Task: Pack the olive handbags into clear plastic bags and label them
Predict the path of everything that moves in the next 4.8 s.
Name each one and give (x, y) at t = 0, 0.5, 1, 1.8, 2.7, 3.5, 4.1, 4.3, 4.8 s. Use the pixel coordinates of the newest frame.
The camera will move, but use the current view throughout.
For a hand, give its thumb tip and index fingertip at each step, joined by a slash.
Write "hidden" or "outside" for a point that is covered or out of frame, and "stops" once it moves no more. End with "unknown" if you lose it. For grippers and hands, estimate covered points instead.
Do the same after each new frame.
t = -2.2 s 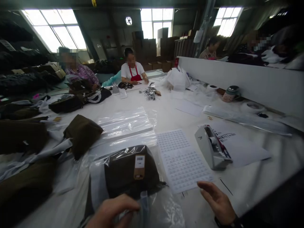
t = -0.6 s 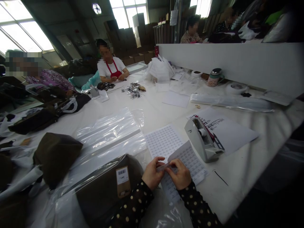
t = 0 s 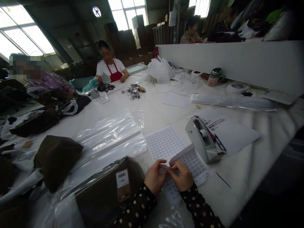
olive handbag in clear plastic bag: (102, 195) (102, 195) (102, 195) (102, 195) (102, 195) (102, 195) (102, 195) (112, 217) (121, 183)
sheet of sticker labels: (177, 160) (177, 159) (177, 160) (177, 159) (170, 159) stops
small white sticker label: hidden hidden hidden (168, 165) (174, 158) outside outside outside outside
left hand: (166, 174)/(167, 163) (168, 172)/(164, 162) (170, 172)/(165, 163) (169, 170)/(165, 163) (160, 166)/(162, 157) outside outside outside outside/(69, 211)
right hand: (168, 168)/(172, 171) (169, 168)/(168, 163) (171, 169)/(167, 165) (171, 169)/(167, 166) (175, 160)/(173, 158) outside/(95, 224) outside outside (102, 179)/(110, 168)

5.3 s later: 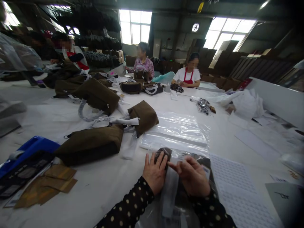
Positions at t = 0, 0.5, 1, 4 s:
olive handbag in clear plastic bag: (181, 187) (182, 185) (180, 185) (184, 148)
small white sticker label: (170, 160) (166, 155) (166, 154) hidden
left hand: (164, 170)/(168, 158) (159, 171)/(160, 155) (161, 167)/(167, 162) (136, 87)/(141, 97)
right hand: (184, 161)/(184, 161) (166, 155)/(168, 158) (166, 154)/(166, 158) outside

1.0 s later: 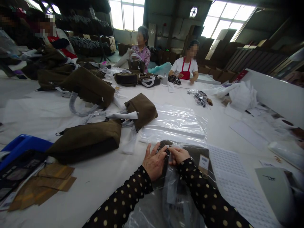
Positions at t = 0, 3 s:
olive handbag in clear plastic bag: (181, 174) (187, 141)
left hand: (163, 160)/(169, 155) (141, 72)/(146, 85)
right hand: (168, 147)/(168, 151) outside

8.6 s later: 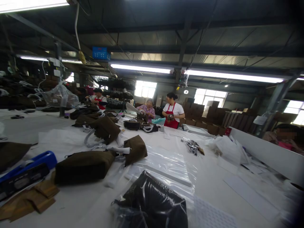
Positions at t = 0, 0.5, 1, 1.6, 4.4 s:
olive handbag in clear plastic bag: (152, 203) (152, 203) (156, 219) outside outside

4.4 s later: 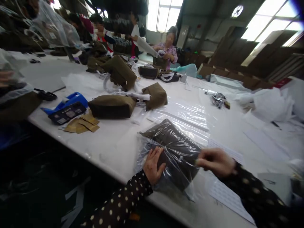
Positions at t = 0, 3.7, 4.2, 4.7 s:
olive handbag with wrapped handles: (155, 96) (183, 114) (182, 173) (170, 206)
left hand: (164, 163)/(162, 149) (186, 80)/(188, 75) (182, 149)/(185, 148) (154, 168)/(159, 165)
right hand: (189, 150)/(191, 156) (252, 152)/(255, 147) (222, 180)/(217, 170) (247, 223)/(234, 195)

